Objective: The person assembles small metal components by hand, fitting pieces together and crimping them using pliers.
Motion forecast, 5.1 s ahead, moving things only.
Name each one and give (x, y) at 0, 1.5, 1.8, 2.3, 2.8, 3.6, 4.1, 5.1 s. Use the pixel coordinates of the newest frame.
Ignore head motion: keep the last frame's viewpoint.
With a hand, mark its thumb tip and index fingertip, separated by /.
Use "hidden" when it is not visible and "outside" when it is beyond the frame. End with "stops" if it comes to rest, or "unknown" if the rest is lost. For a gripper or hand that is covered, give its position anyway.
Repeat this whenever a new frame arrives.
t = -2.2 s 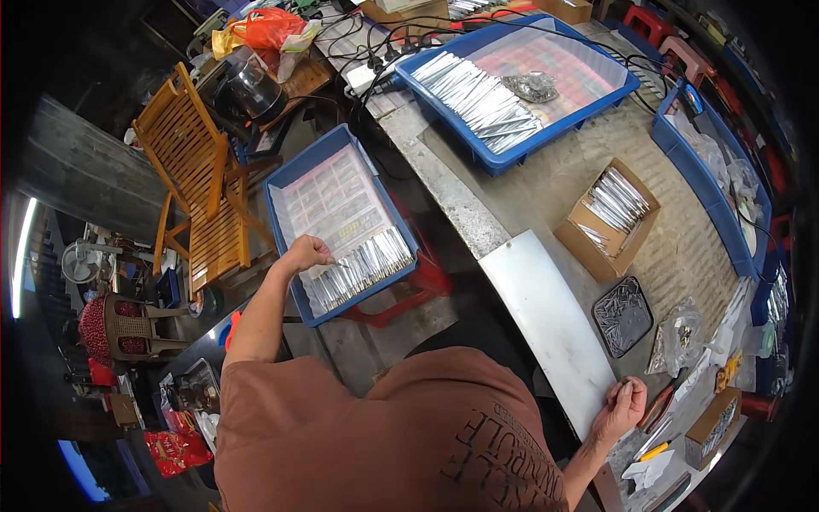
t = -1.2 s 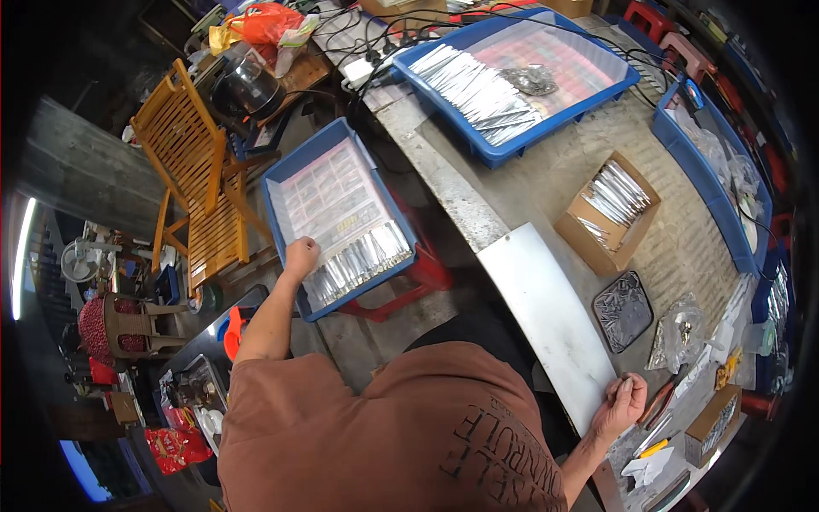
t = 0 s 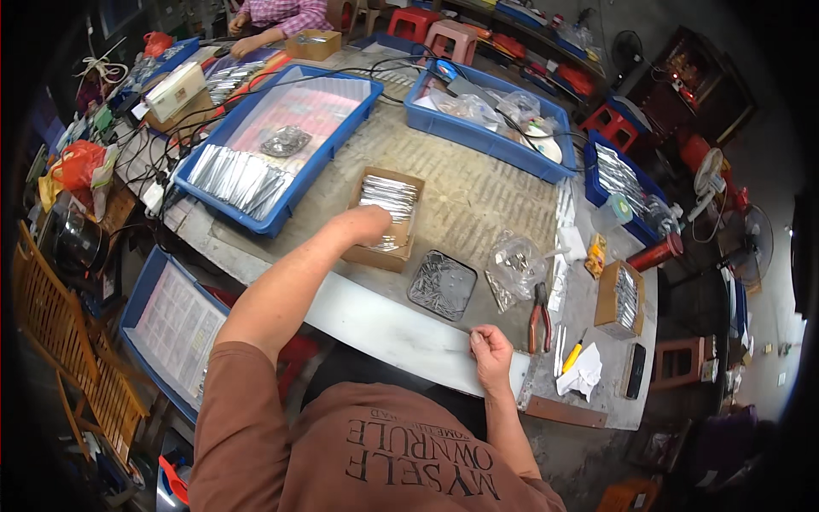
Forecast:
thin silver metal rod: (383, 241) (410, 317) (411, 318) (417, 320) (423, 324) (429, 316) (438, 316) (424, 322)
small dark metal pin: hidden hidden hidden (447, 304) (441, 314) (440, 312) (450, 314) (432, 322)
left hand: (370, 235)/(375, 234) (412, 318)/(418, 318) (413, 321)/(418, 320) (418, 322)/(424, 320) (425, 326)/(428, 325) (432, 319)/(434, 313) (436, 319)/(438, 314) (427, 324)/(429, 322)
right hand: (475, 334)/(473, 331) (465, 300)/(463, 294) (467, 294)/(467, 291) (454, 309)/(453, 301) (452, 319)/(451, 307) (456, 312)/(453, 300) (463, 310)/(465, 309) (514, 261)/(515, 260)

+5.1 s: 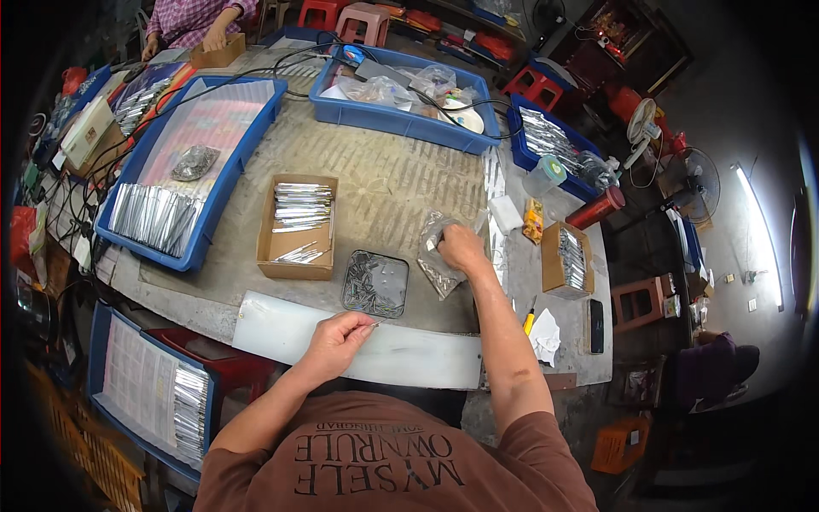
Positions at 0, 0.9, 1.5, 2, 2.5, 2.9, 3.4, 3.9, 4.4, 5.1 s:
thin silver metal rod: (366, 326) (382, 326) (391, 335) (394, 334) (393, 334) (396, 335) stops
small dark metal pin: (375, 325) (390, 323) (399, 331) (401, 330) hidden hidden hidden hidden hidden hidden
small metal end fitting: hidden (443, 288) (419, 316) (412, 323) (406, 327) stops
left hand: (370, 329)/(372, 326) (385, 330)/(392, 327) (393, 337)/(399, 335) (396, 337)/(401, 334) (397, 335)/(401, 332) (401, 335)/(405, 333) (403, 335)/(406, 333) (406, 336)/(409, 335) stops
right hand: (449, 242)/(451, 241) (449, 279)/(443, 276) (424, 312)/(424, 312) (419, 319)/(416, 314) (412, 323)/(411, 317) (410, 325)/(409, 322) (411, 327)/(414, 324) stops

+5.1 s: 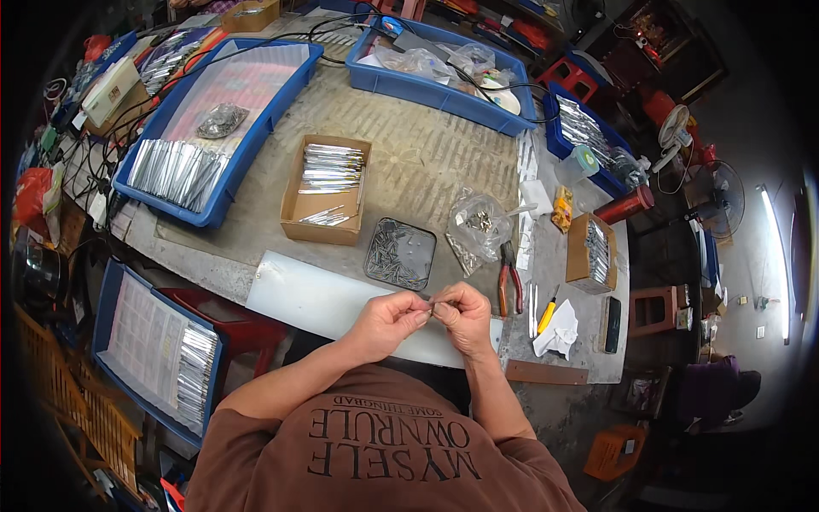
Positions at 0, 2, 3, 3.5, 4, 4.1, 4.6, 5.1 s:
red-handled pliers: (508, 275) (479, 320) (451, 327) (449, 329) (448, 328) (448, 328) (449, 327) (449, 321)
small metal end fitting: (433, 303) (429, 293) (426, 296) (424, 298) (423, 296) (423, 297) (423, 294) (424, 289)
left hand: (426, 313)/(429, 313) (415, 303)/(419, 305) (415, 308)/(418, 307) (415, 311)/(416, 311) (414, 309)/(411, 306) (413, 310)/(411, 305) (414, 307)/(406, 309) (418, 301)/(417, 300)
right hand: (434, 307)/(440, 303) (490, 363)/(480, 344) (468, 374)/(460, 356) (467, 373)/(458, 357) (460, 369)/(458, 356) (459, 369)/(456, 356) (459, 366)/(459, 352) (456, 360)/(454, 345)

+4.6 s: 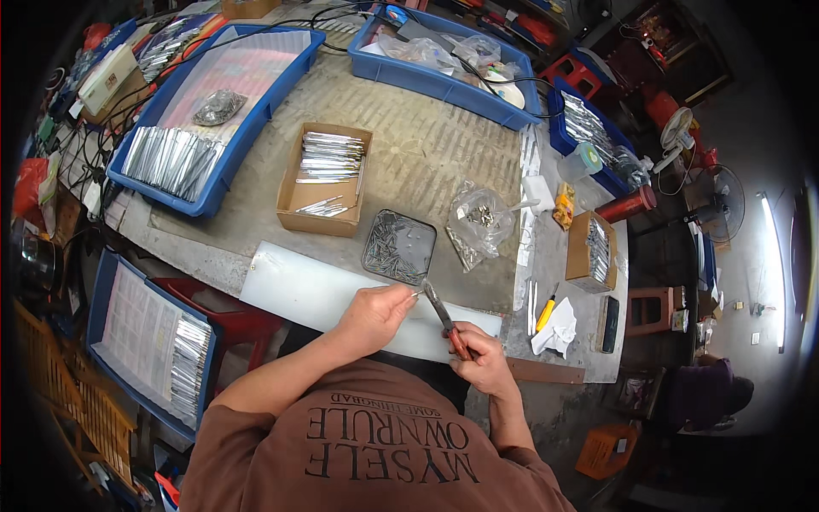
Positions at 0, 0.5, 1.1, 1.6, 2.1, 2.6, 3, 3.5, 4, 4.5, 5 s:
red-handled pliers: (448, 324) (449, 317) (449, 328) (445, 321) (451, 332) (449, 340) (451, 337) (450, 329) (453, 324) (507, 282) (507, 265)
thin silver metal rod: (411, 297) (412, 292) (404, 311) (409, 293) (396, 324) (397, 336) (405, 325) (410, 311) (417, 304) (411, 299) (415, 310)
small metal end fitting: (422, 289) (423, 284) (421, 302) (421, 286) (423, 305) (418, 318) (422, 311) (424, 301) (430, 294) (420, 289) (429, 297)
left hand: (412, 303)/(404, 304) (418, 296)/(416, 295) (413, 310)/(410, 317) (407, 299)/(401, 297) (410, 309)/(416, 326) (407, 330)/(406, 341) (413, 327)/(409, 331) (415, 316)/(406, 320) (421, 307)/(415, 307) (411, 304)/(410, 311) (416, 313)/(418, 321)
right hand: (457, 363)/(457, 349) (454, 357)/(452, 342) (461, 368)/(460, 353) (450, 358)/(449, 345) (461, 370)/(460, 356) (462, 377)/(461, 363) (463, 374)/(461, 359) (463, 367)/(460, 354) (461, 363)/(461, 350) (504, 311)/(508, 309) (499, 285)/(505, 282)

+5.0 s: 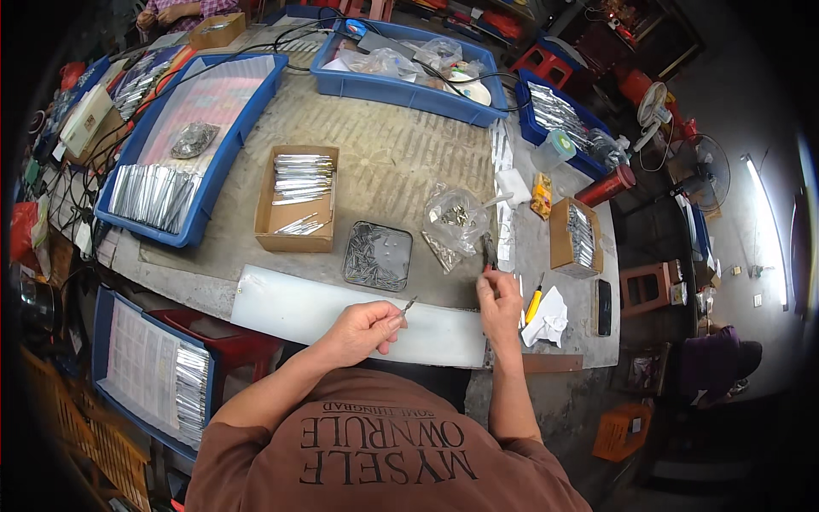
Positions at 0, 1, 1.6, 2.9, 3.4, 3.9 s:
thin silver metal rod: (398, 316) (410, 332) (408, 337) (171, 391) (190, 395) hidden
small metal end fitting: (411, 302) (426, 320) (418, 329) (179, 378) hidden hidden
left hand: (399, 319)/(403, 327) (408, 335)/(410, 347) (407, 337)/(411, 351) (169, 394)/(168, 399) (190, 393)/(189, 399) (184, 388)/(184, 392)
right hand: (481, 283)/(487, 279) (430, 317)/(433, 316) (421, 325)/(421, 323) (432, 295)/(435, 304) stops

